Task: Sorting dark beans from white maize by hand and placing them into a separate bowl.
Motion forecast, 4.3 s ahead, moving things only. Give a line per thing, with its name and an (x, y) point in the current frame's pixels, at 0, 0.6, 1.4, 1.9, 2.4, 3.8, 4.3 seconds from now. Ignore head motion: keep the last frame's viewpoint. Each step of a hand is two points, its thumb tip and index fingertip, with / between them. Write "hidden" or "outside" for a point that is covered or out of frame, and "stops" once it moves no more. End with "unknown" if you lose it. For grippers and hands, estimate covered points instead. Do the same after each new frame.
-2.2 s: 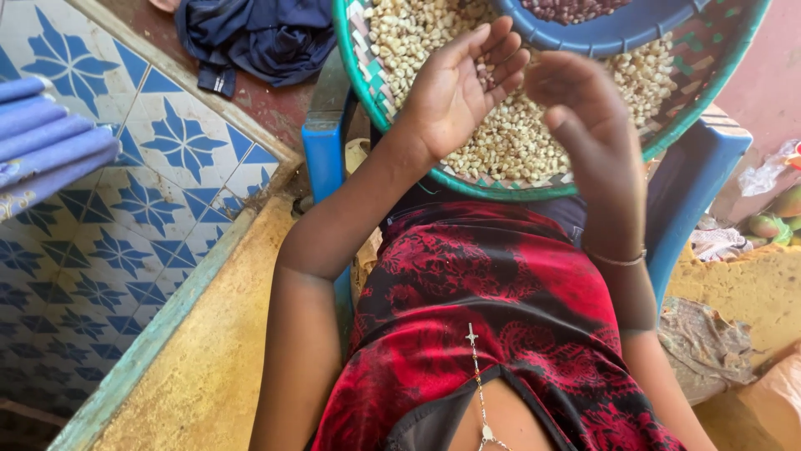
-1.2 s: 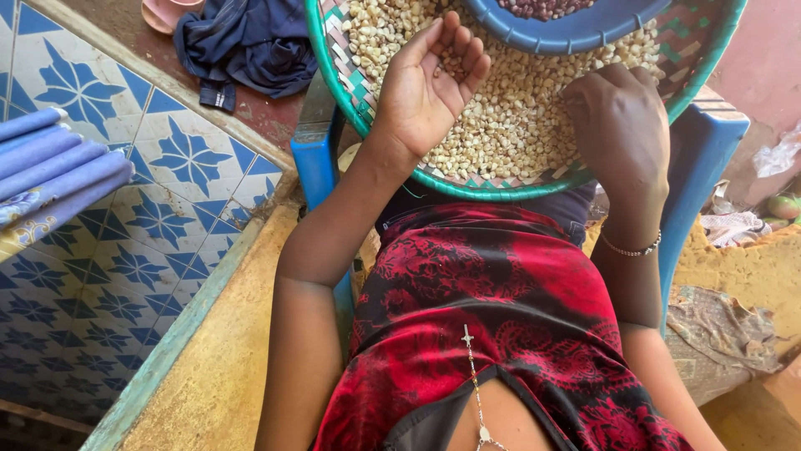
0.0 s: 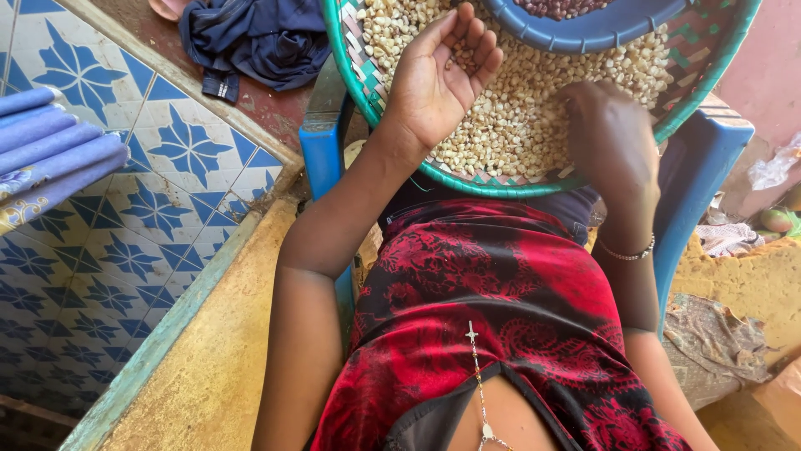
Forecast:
handful of picked beans: (462, 55) (464, 54) (467, 58) (469, 59) (467, 56) (487, 67) (473, 59)
left hand: (451, 16)/(470, 11) (456, 14)/(476, 11) (465, 21)/(484, 13) (466, 19)/(485, 12) (463, 18)/(481, 10) (483, 27)/(508, 24) (468, 21)/(490, 15)
right hand: (590, 104)/(556, 98) (602, 105)/(572, 98) (522, 132)/(518, 121) (528, 125)/(527, 126) (570, 115)/(580, 122) (583, 114)/(568, 62) (610, 85)/(623, 52)

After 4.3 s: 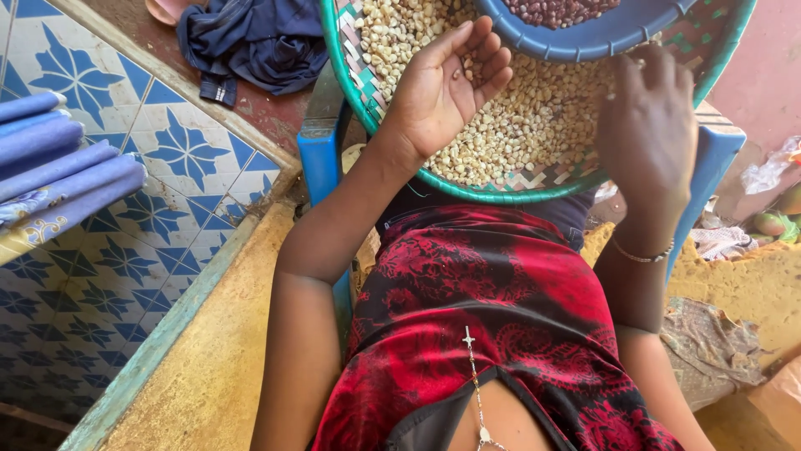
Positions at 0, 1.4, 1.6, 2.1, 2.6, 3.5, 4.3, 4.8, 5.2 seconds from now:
right hand: (606, 92)/(618, 61) (562, 157)/(520, 147) (649, 80)/(614, 81) (649, 58)/(650, 66) (638, 57)/(643, 56) (624, 55)/(625, 53) (626, 56)/(623, 58) (601, 56)/(616, 70) (608, 64)/(607, 74)

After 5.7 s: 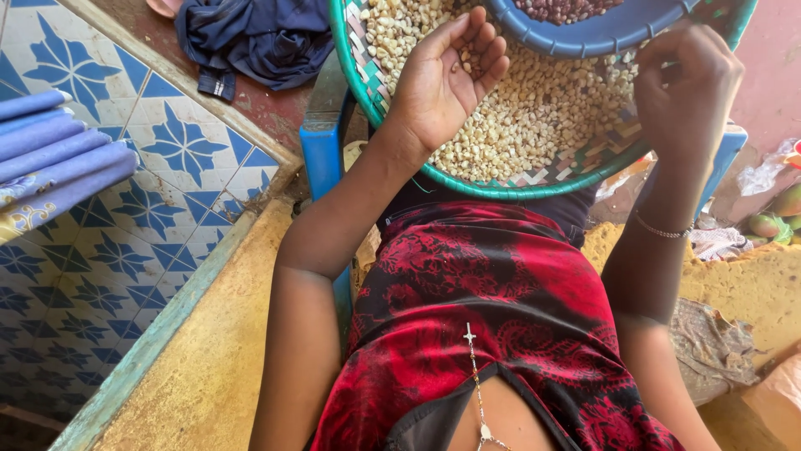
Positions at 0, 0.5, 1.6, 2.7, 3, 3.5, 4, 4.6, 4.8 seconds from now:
handful of picked beans: (468, 59) (468, 58) (465, 59) (466, 59) (466, 58) (465, 60) (467, 59) (501, 101) (505, 108)
left hand: (464, 20)/(482, 15) (464, 20)/(482, 15) (461, 20)/(479, 15) (461, 20)/(479, 15) (462, 20)/(479, 15) (462, 21)/(480, 16) (463, 20)/(481, 15) (508, 68)/(534, 64) (511, 73)/(541, 70)
right hand: (666, 70)/(643, 66) (617, 67)/(601, 63) (638, 72)/(609, 66) (598, 80)/(586, 75) (609, 84)/(590, 75) (605, 75)/(596, 76) (616, 67)/(618, 79) (634, 106)/(634, 106) (604, 107)/(594, 88)

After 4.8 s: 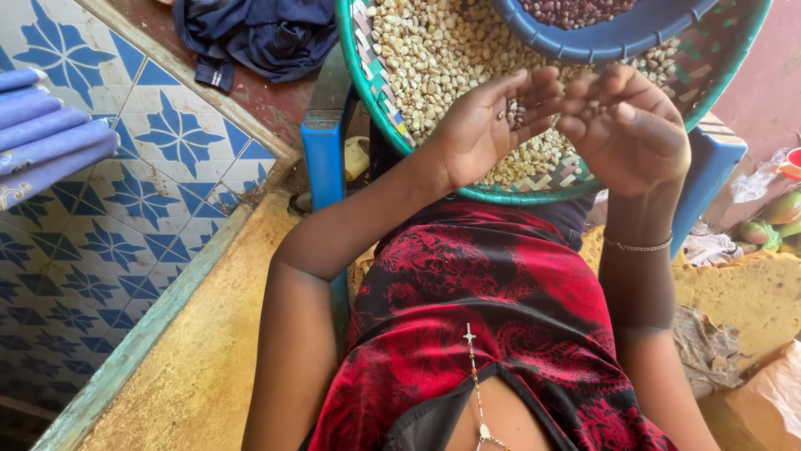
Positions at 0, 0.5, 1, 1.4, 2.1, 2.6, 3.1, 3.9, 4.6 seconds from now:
handful of picked beans: (514, 110) (514, 110) (518, 112) (513, 104) (498, 95) (498, 92) (487, 69) (419, 14) (418, 17)
left hand: (521, 75)/(553, 72) (524, 65)/(562, 68) (527, 72)/(560, 75) (521, 64)/(558, 68) (501, 55)/(528, 52) (503, 54)/(532, 52) (479, 21)/(510, 28) outside outside
right hand: (617, 113)/(608, 94) (670, 112)/(576, 73) (550, 132)/(538, 104) (630, 86)/(603, 86) (609, 90)/(610, 92) (610, 92)/(606, 93) (543, 126)/(533, 103) (548, 134)/(523, 124) (497, 128)/(481, 107)

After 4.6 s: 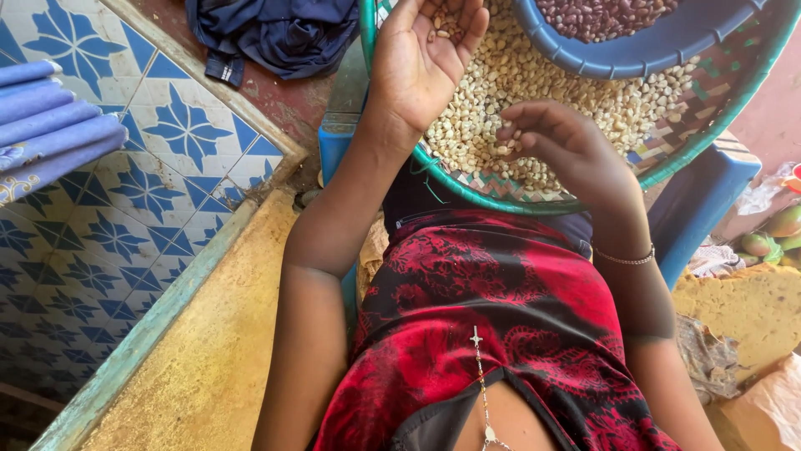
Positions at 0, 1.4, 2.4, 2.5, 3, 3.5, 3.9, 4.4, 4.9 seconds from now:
right hand: (519, 139)/(504, 116) (534, 179)/(528, 177) (532, 168)/(534, 170) (558, 168)/(550, 171) (512, 155)/(511, 82) (475, 174)/(450, 152) (575, 166)/(551, 171) (580, 141)/(572, 138) (578, 177)/(569, 180)

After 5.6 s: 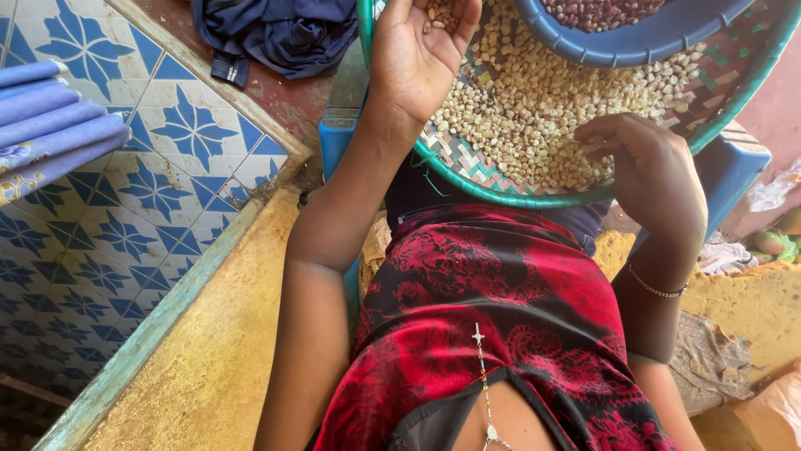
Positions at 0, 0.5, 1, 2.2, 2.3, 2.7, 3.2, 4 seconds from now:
blue plastic bowl of beans: (623, 24) (623, 24) (623, 24) (759, 5) (768, 3) outside outside outside
right hand: (623, 142)/(583, 139) (566, 135)/(550, 123) (619, 119)/(624, 108) unknown

